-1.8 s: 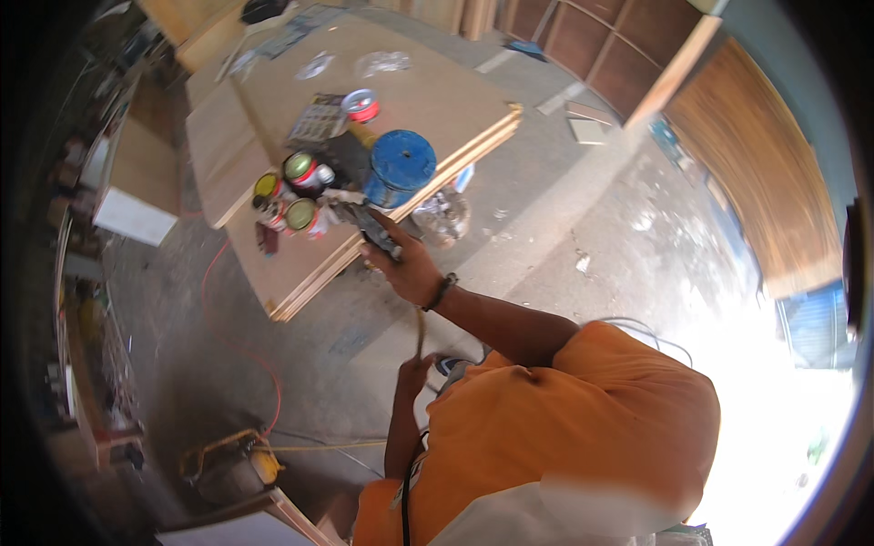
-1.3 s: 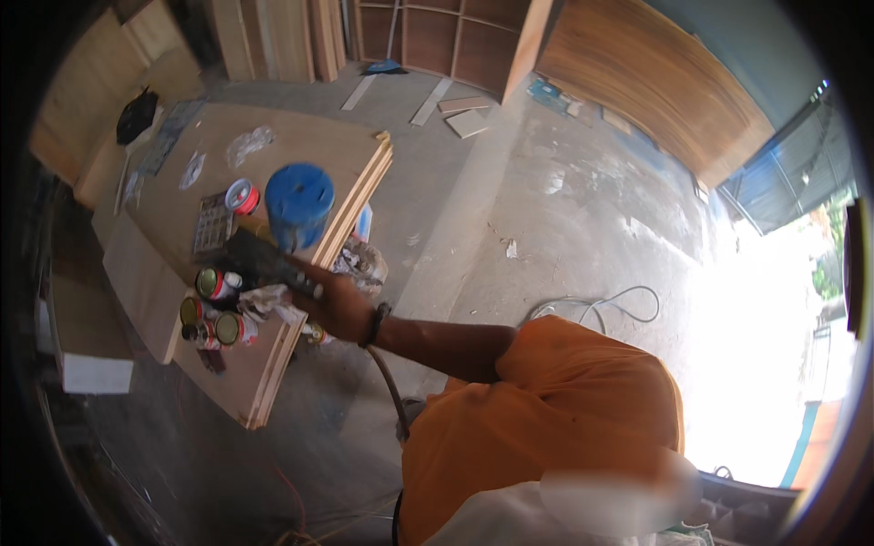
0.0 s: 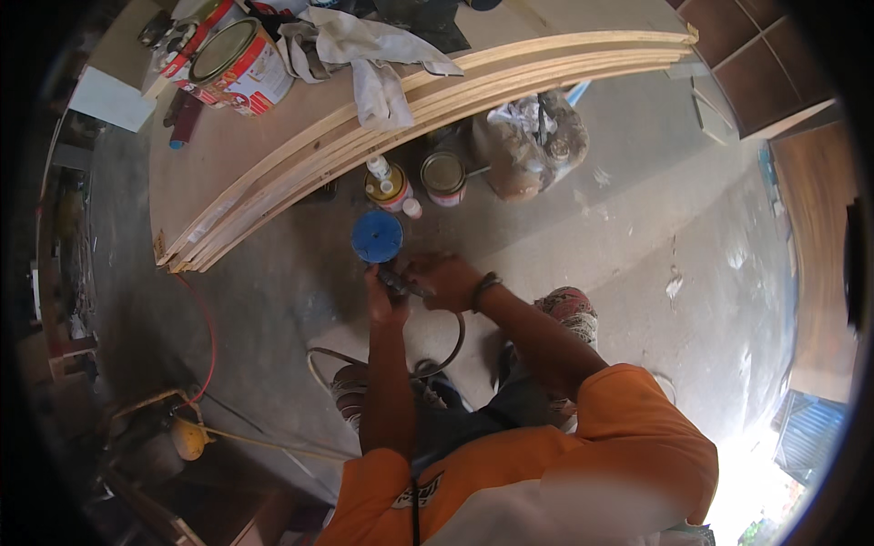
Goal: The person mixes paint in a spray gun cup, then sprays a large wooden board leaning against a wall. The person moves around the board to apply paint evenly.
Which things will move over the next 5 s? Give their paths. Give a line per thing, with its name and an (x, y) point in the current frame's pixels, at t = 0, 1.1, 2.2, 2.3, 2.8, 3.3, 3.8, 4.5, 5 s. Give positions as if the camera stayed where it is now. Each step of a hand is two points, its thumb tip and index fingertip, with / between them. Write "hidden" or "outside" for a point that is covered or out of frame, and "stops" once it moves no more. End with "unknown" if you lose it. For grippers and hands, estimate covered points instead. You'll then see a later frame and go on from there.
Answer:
spray gun with blue cup: (386, 270) (398, 228) (362, 247) (361, 243) (370, 233) (368, 230) (373, 230) (372, 240) (372, 241)
blue plastic cup lid: (377, 235) (560, 1) (535, 21) stops
round metal can lid: (442, 172) (442, 172) (432, 160) (431, 154) (568, 103) (509, 31) hidden hidden hidden
flat green stirring stick: (477, 172) (477, 172) (477, 172) (477, 172) (477, 172) (477, 172) (477, 172) (458, 158) (455, 158)
gray-brown air hose: (455, 349) (462, 337) (444, 336) (444, 333) (450, 332) stops
left hand: (373, 262)/(389, 252) (385, 231)/(399, 232) (352, 252)/(367, 254) (353, 250)/(366, 251) (362, 240)/(376, 240) (360, 239)/(373, 241) (364, 238)/(377, 240) (361, 248)/(377, 250) (361, 248)/(376, 250)
right hand: (423, 290)/(410, 265) outside (423, 184)/(431, 146) (421, 178)/(434, 143) (630, 107)/(570, 71) (566, 15)/(531, 16) (478, 151)/(486, 155) (453, 158)/(462, 151) (453, 157)/(460, 153)

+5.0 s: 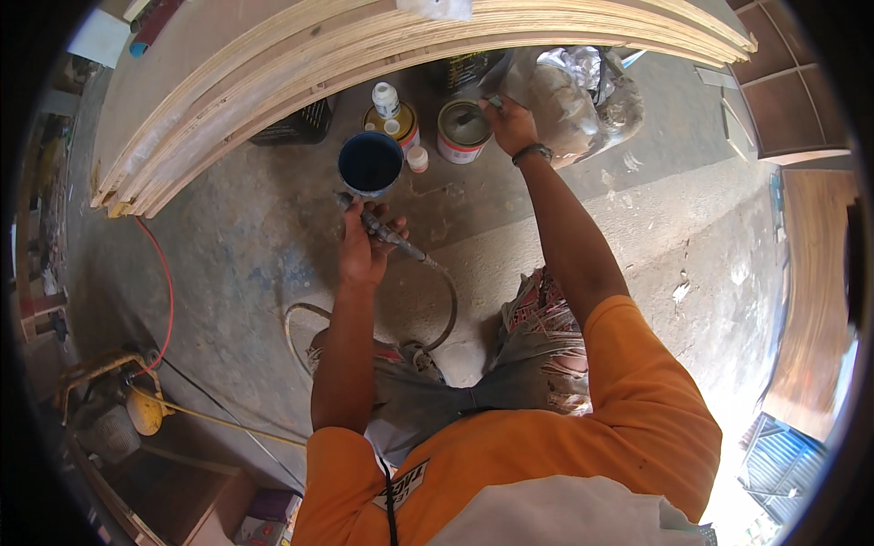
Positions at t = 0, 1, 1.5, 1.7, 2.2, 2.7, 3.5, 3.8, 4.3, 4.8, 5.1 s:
spray gun with blue cup: (369, 192) (387, 190) (370, 188) (369, 189) (366, 190) (370, 191) (374, 193) (379, 194) stops
left hand: (353, 199)/(372, 205) (372, 196)/(388, 203) (362, 196)/(378, 202) (359, 195)/(378, 201) (355, 196)/(374, 200) (359, 200)/(376, 201) (360, 199)/(376, 206) (363, 199)/(377, 204) stops

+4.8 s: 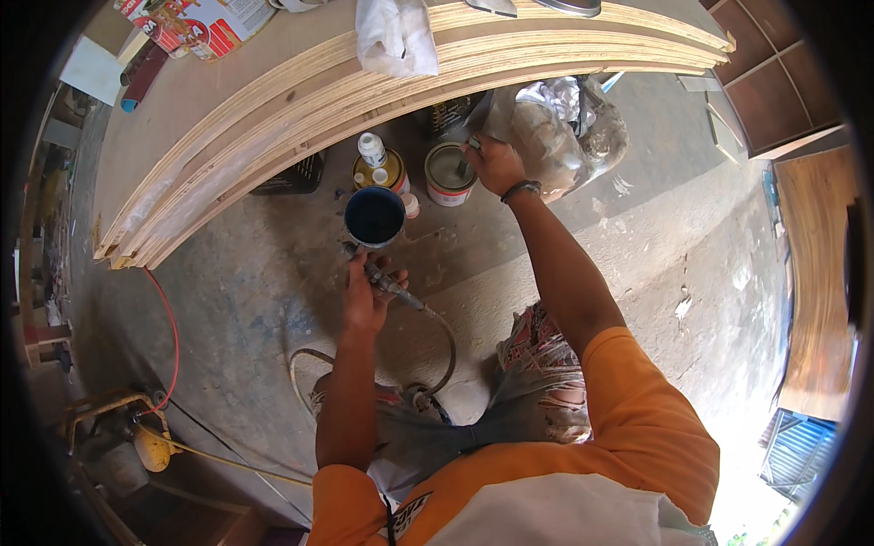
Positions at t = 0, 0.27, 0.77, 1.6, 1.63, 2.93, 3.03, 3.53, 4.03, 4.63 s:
spray gun with blue cup: (373, 243) (376, 242) (376, 241) (373, 242) (373, 242) (391, 239) (402, 240) (445, 236) (440, 237) (436, 235)
red and white paint can: (451, 175) (451, 175) (451, 175) (451, 175) (451, 175) (466, 158) (469, 158) (486, 162) (466, 158) (458, 155)
flat green stirring stick: (468, 154) (472, 153) (462, 158) (473, 159) (475, 159) (500, 152) (506, 155) (530, 162) (513, 175) (498, 181)
gray-brown air hose: (452, 358) (453, 357) (453, 355) (450, 356) (450, 356) (456, 364) (460, 365) (475, 365) stops
left hand: (359, 250)/(373, 254) (360, 250)/(374, 253) (362, 247)/(375, 251) (357, 250)/(372, 255) (357, 250)/(372, 255) (374, 250)/(389, 257) (386, 247)/(399, 254) (428, 238)/(437, 249) (425, 238)/(432, 252) (418, 236)/(428, 249)
right hand: (463, 149)/(471, 144) (465, 150)/(473, 143) (465, 149)/(474, 145) (476, 146)/(486, 144) (478, 148)/(487, 146) (480, 153)/(482, 140) (486, 152)/(489, 136) (504, 157)/(513, 129) (484, 161)/(492, 124) (472, 167)/(476, 124)

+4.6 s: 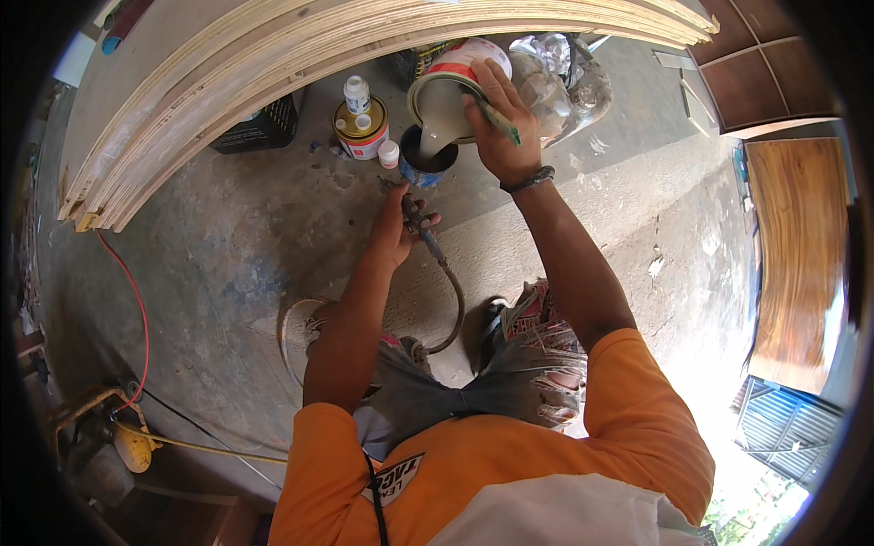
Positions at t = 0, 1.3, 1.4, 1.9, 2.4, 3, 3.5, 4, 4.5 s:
spray gun with blue cup: (421, 182) (420, 181) (420, 181) (420, 181) (418, 182) (415, 182) (412, 184) (378, 180) (378, 176)
red and white paint can: (457, 91) (450, 94) (449, 93) (449, 93) (446, 92) (442, 92) (443, 94) (446, 106) (463, 111)
flat green stirring stick: (497, 117) (486, 126) (486, 127) (485, 126) (482, 126) (477, 124) (482, 110) (478, 99) (495, 100)
left hand: (403, 181)/(411, 197) (403, 183)/(411, 198) (403, 183)/(412, 199) (404, 183)/(412, 199) (401, 184)/(411, 198) (398, 182)/(408, 198) (395, 185)/(407, 200) (370, 184)/(387, 193) (366, 181)/(383, 187)
right hand: (471, 104)/(479, 62) (462, 107)/(470, 64) (463, 106)/(469, 64) (462, 106)/(468, 64) (458, 105)/(463, 64) (455, 107)/(459, 63) (458, 99)/(466, 60) (463, 100)/(470, 95) (476, 108)/(478, 118)

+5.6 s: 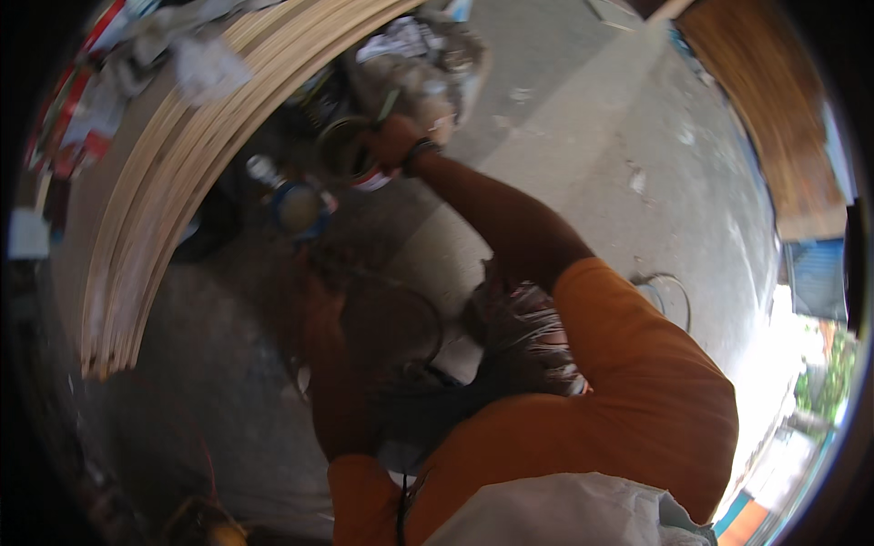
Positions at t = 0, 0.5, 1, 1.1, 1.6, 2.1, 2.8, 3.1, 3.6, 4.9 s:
spray gun with blue cup: (309, 235) (318, 232) (312, 237) (313, 237) (340, 224) (351, 220) (350, 219) (351, 218) (350, 222) (283, 299)
red and white paint can: (354, 152) (359, 152) (349, 148) (344, 145) (320, 143) (306, 149) (298, 154) (299, 155) (313, 150) (299, 203)
flat green stirring stick: (382, 113) (385, 126) (377, 125) (373, 123) (363, 116) (355, 137) (350, 151) (350, 156) (354, 129) (358, 144)
gray-brown air hose: (437, 321) (437, 316) (436, 318) (436, 318) (442, 319) (438, 314) (436, 313) (436, 312) (437, 316) (408, 326)
left hand: (338, 261)/(316, 246) (309, 242)/(329, 243) (304, 245)/(327, 249) (305, 244)/(328, 249) (326, 236)/(346, 244) (335, 230)/(354, 237) (333, 229)/(355, 237) (334, 228)/(355, 236) (333, 233)/(352, 239) (274, 312)/(299, 304)
right hand: (360, 131)/(377, 154) (372, 131)/(371, 128) (363, 129)/(361, 121) (358, 127)/(355, 117) (340, 118)/(336, 88) (332, 135)/(318, 101) (327, 140)/(305, 110) (329, 144)/(305, 112) (334, 132)/(323, 101) (315, 181)/(328, 163)

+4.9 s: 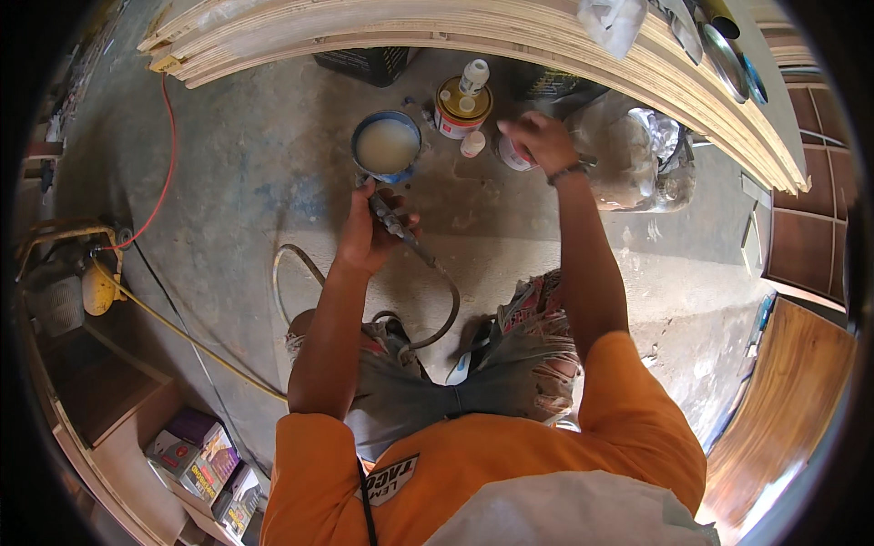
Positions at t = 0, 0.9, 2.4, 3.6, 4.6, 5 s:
spray gun with blue cup: (385, 177) (400, 172) (396, 169) (394, 166) (421, 158) (435, 155)
small white plastic bottle: (474, 76) (496, 91) (487, 99) (473, 77) stops
small white bottle cap: (467, 104) (467, 104) (467, 104) (471, 106) (492, 95) (441, 113)
left hand: (370, 179)/(390, 194) (377, 173)/(401, 190) (375, 172)/(396, 186) (371, 168)/(395, 183) (395, 159)/(412, 175) (416, 154)/(428, 170)
right hand: (505, 132)/(521, 129) (498, 105)/(504, 79) (505, 113)/(498, 85) (471, 108)/(498, 93) (487, 110)/(504, 96) (467, 124)/(467, 98)

